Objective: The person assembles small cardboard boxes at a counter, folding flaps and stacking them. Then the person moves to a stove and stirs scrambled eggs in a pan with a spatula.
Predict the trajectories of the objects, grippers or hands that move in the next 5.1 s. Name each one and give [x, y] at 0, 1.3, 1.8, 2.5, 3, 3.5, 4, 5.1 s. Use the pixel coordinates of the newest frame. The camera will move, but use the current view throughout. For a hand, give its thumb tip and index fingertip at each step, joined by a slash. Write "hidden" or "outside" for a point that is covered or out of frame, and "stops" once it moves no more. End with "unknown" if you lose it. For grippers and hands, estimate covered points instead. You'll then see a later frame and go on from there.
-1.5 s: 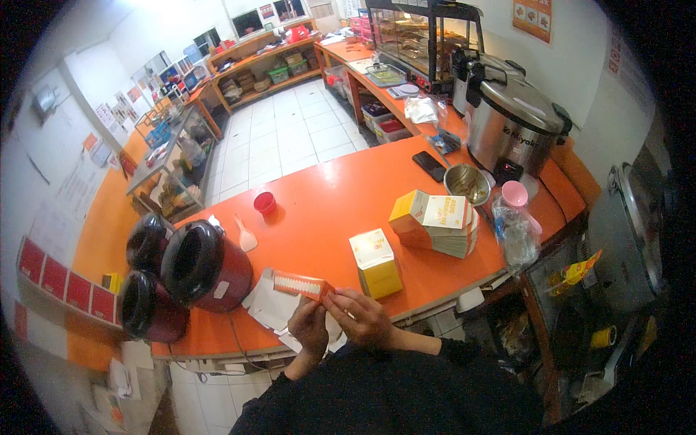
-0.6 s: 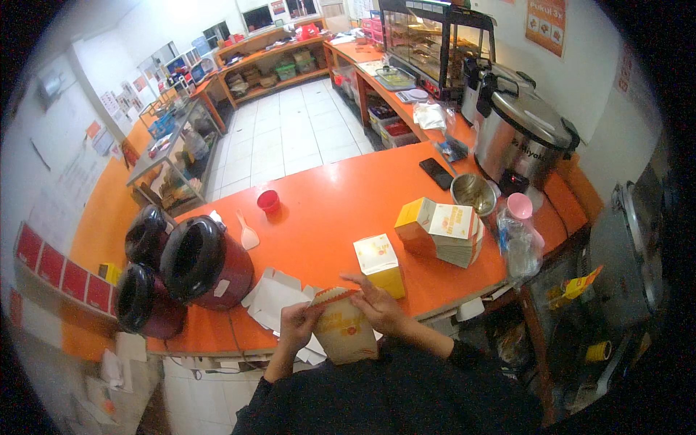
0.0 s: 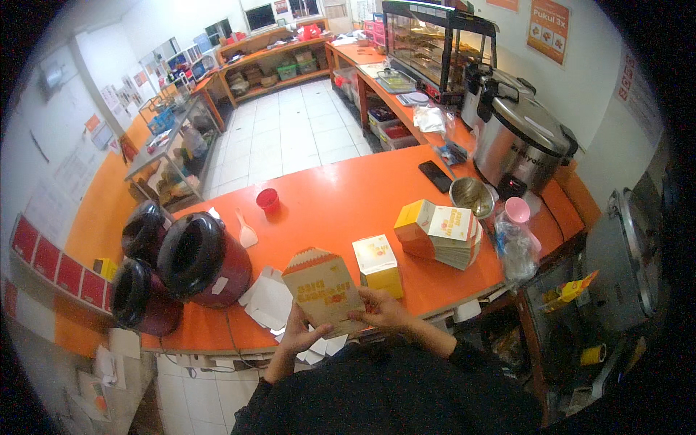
printed cardboard food box: [324, 291] [359, 296] stops
right hand: [349, 315]/[343, 300] outside unknown

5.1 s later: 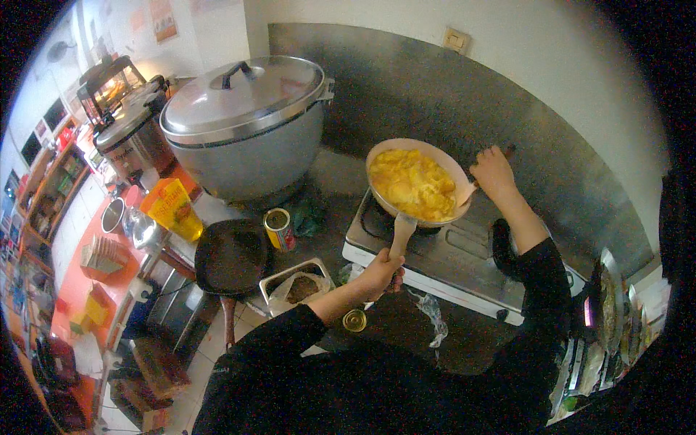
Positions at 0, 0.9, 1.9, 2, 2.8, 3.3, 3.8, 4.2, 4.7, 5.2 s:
pink spatula with wooden handle: [472, 187] [437, 175] [408, 190] [405, 185] [440, 211] [429, 178] [449, 187] [457, 169] [426, 177] [463, 193]
right hand: [480, 177]/[479, 173] [457, 183]/[459, 179] [429, 192]/[427, 189] [424, 188]/[423, 186] [462, 198]/[462, 198] [443, 180]/[446, 178] [461, 184]/[474, 178] [472, 155]/[478, 156] [449, 176]/[451, 173] [473, 184]/[477, 186]

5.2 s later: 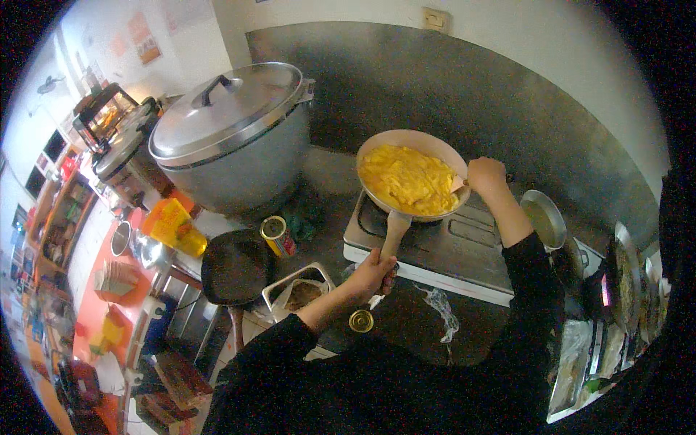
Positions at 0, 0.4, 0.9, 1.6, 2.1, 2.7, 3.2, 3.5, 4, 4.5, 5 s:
pink spatula with wooden handle: [462, 183] [441, 167] [462, 185] [421, 175] [454, 190] [416, 170] [448, 162] [450, 161] [416, 147] [438, 168] [401, 182]
right hand: [474, 171]/[479, 173] [458, 170]/[462, 170] [469, 180]/[476, 171] [441, 181]/[446, 176] [468, 177]/[468, 178] [431, 165]/[430, 164] [460, 163]/[470, 159] [463, 156]/[470, 154] [430, 141]/[438, 143] [453, 151]/[452, 146] [417, 180]/[419, 182]

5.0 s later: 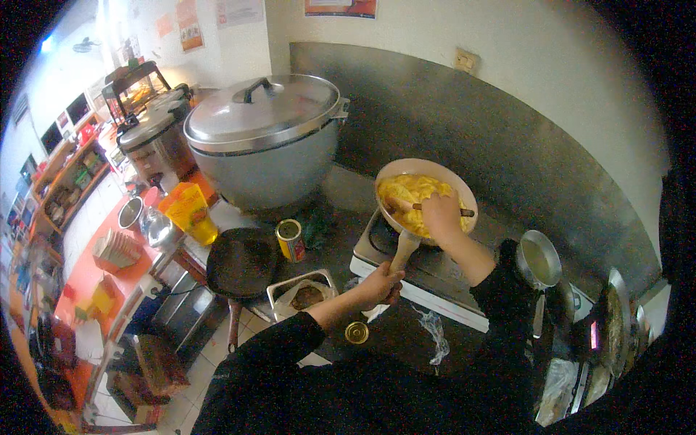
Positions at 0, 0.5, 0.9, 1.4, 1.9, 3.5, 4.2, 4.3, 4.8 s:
printed cardboard food box: [89, 343] [89, 343] [89, 343] [89, 343] [89, 343] [72, 336] [63, 332] [68, 335] [72, 337]
pink spatula with wooden handle: [414, 207] [462, 196] [452, 229] [417, 232] [420, 231] hidden hidden hidden hidden
left hand: [403, 273]/[399, 273] [408, 271]/[403, 272] [399, 260]/[391, 249] outside unknown
right hand: [429, 207]/[431, 208] [478, 200]/[484, 204] [457, 257]/[458, 248] [408, 252]/[411, 246] [413, 251]/[422, 236] [93, 329]/[97, 330] [83, 336]/[87, 336] [93, 341]/[94, 337] [100, 348]/[98, 343]

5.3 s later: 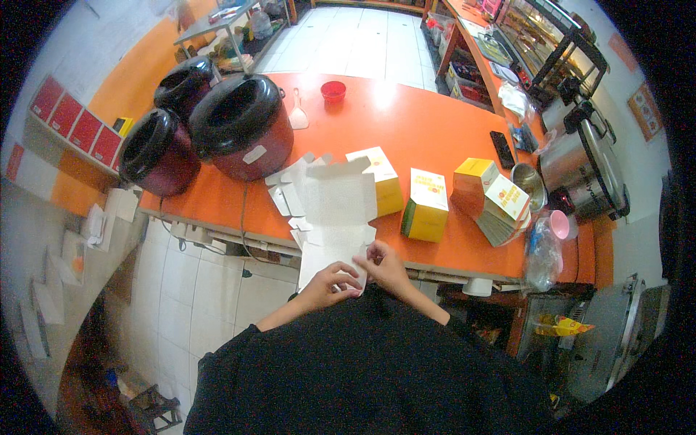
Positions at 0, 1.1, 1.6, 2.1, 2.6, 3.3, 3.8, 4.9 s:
printed cardboard food box: [337, 221] [287, 260] [303, 238] [326, 179] [313, 172] [294, 222] [310, 192] [318, 224]
left hand: [355, 289]/[354, 286] [329, 255]/[332, 242] [351, 263]/[357, 249] [330, 228]/[330, 215] [318, 204]/[314, 198] [332, 238]/[322, 225] [335, 250]/[331, 212] [346, 243]/[341, 232]
right hand: [358, 259]/[367, 262] [351, 254]/[352, 249] [338, 256]/[352, 216] [344, 243]/[359, 216] [352, 222]/[351, 216] [349, 231]/[350, 226] [345, 227]/[344, 201] [352, 237]/[352, 230]

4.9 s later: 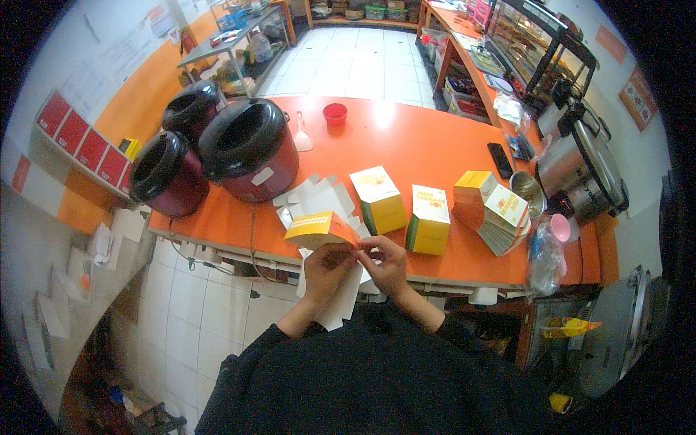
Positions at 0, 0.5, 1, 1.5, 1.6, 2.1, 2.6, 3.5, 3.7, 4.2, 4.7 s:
printed cardboard food box: [325, 241] [332, 254] [319, 265] [316, 263] [322, 258] [329, 231] [332, 247] [320, 233] [327, 250] [355, 265] [348, 257]
left hand: [353, 259]/[348, 249] [360, 301]/[376, 287] [352, 313]/[351, 305] [348, 311]/[351, 301] [349, 312]/[354, 304] [344, 248]/[346, 241] [354, 262]/[349, 261] [353, 262]/[343, 263] [353, 268]/[350, 264] [338, 242]/[345, 229] [329, 230]/[326, 233]
right hand: [359, 253]/[358, 246] [368, 284]/[365, 271] [368, 304]/[367, 291] [347, 310]/[360, 298] [349, 300]/[366, 293] [364, 261]/[369, 252] [367, 257]/[373, 258] [367, 265]/[371, 259] [368, 257]/[372, 250] [379, 238]/[382, 225] [369, 266]/[374, 254]

